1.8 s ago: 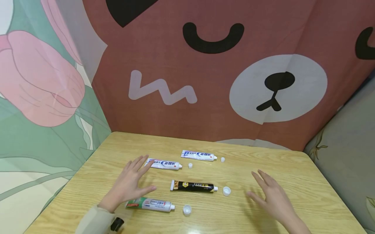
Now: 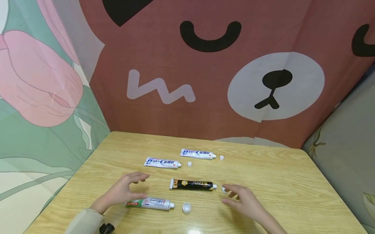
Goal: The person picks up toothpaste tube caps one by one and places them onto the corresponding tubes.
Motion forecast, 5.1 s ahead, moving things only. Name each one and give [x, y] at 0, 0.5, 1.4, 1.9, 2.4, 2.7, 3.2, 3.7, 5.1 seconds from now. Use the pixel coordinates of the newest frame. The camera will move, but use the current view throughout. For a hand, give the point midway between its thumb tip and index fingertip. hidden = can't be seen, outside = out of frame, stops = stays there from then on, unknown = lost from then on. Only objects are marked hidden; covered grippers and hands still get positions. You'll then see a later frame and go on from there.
left hand: [150, 186] [146, 187] [144, 192] [144, 195] [145, 197] [145, 198] [144, 201] stops
right hand: [223, 193] [218, 197] [204, 204] [197, 205] [191, 206] [188, 207] [185, 209] [184, 210] [187, 212]

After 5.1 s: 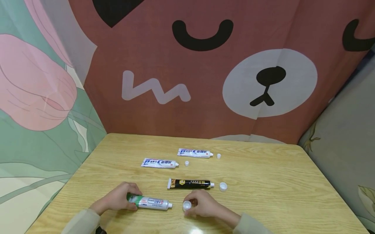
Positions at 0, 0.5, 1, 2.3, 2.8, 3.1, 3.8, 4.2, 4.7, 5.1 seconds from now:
green and silver toothpaste tube: [149, 203] [149, 201] [149, 198] [152, 196] stops
large white toothpaste cap: [187, 205] [190, 204] [191, 203] [186, 199] [183, 198] stops
left hand: [143, 203] [141, 201] [142, 199] [145, 196] stops
right hand: [185, 211] [188, 208] [189, 207] [184, 202] [180, 203] stops

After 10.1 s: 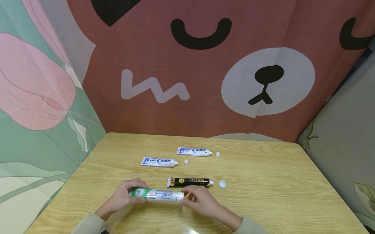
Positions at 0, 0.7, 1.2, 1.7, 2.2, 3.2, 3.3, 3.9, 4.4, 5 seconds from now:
green and silver toothpaste tube: [154, 194] [153, 195] [153, 195] [153, 197] [154, 195] [158, 199] [159, 200] [160, 201] [163, 204] [163, 204]
large white toothpaste cap: [180, 196] [181, 196] [181, 196] [181, 197] [182, 196] [183, 200] [184, 201] stops
left hand: [149, 195] [149, 194] [149, 194] [149, 195] [150, 195] [153, 201] [153, 202] [152, 202] [150, 194] [160, 190]
right hand: [181, 199] [181, 196] [182, 199] [182, 201] [181, 200] [185, 203] [186, 204] [186, 206] [187, 206] [195, 203]

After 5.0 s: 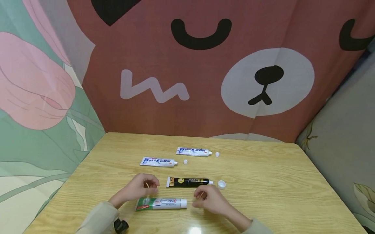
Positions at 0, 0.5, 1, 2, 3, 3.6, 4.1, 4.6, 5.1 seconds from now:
left hand: [159, 190] [167, 184] [177, 180] [191, 176] [195, 181] stops
right hand: [194, 203] [202, 201] [210, 196] [220, 186] [222, 185] [221, 186] [221, 187] [222, 186] [223, 183]

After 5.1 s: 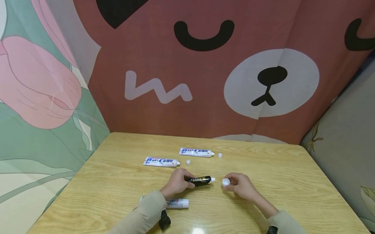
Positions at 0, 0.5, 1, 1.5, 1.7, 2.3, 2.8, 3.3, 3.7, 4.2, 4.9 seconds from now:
black and gold toothpaste tube: [196, 181] [195, 177] [196, 175] [196, 173] [197, 174] stops
large white toothpaste cap: [226, 182] [226, 179] [225, 176] [222, 175] [221, 174] [220, 175] [219, 176] stops
left hand: [197, 183] [196, 179] [197, 176] [198, 174] [199, 174] stops
right hand: [225, 184] [226, 181] [225, 178] [223, 176] [222, 177] [219, 176] [218, 178] [219, 175] [220, 173] [220, 178] [221, 178]

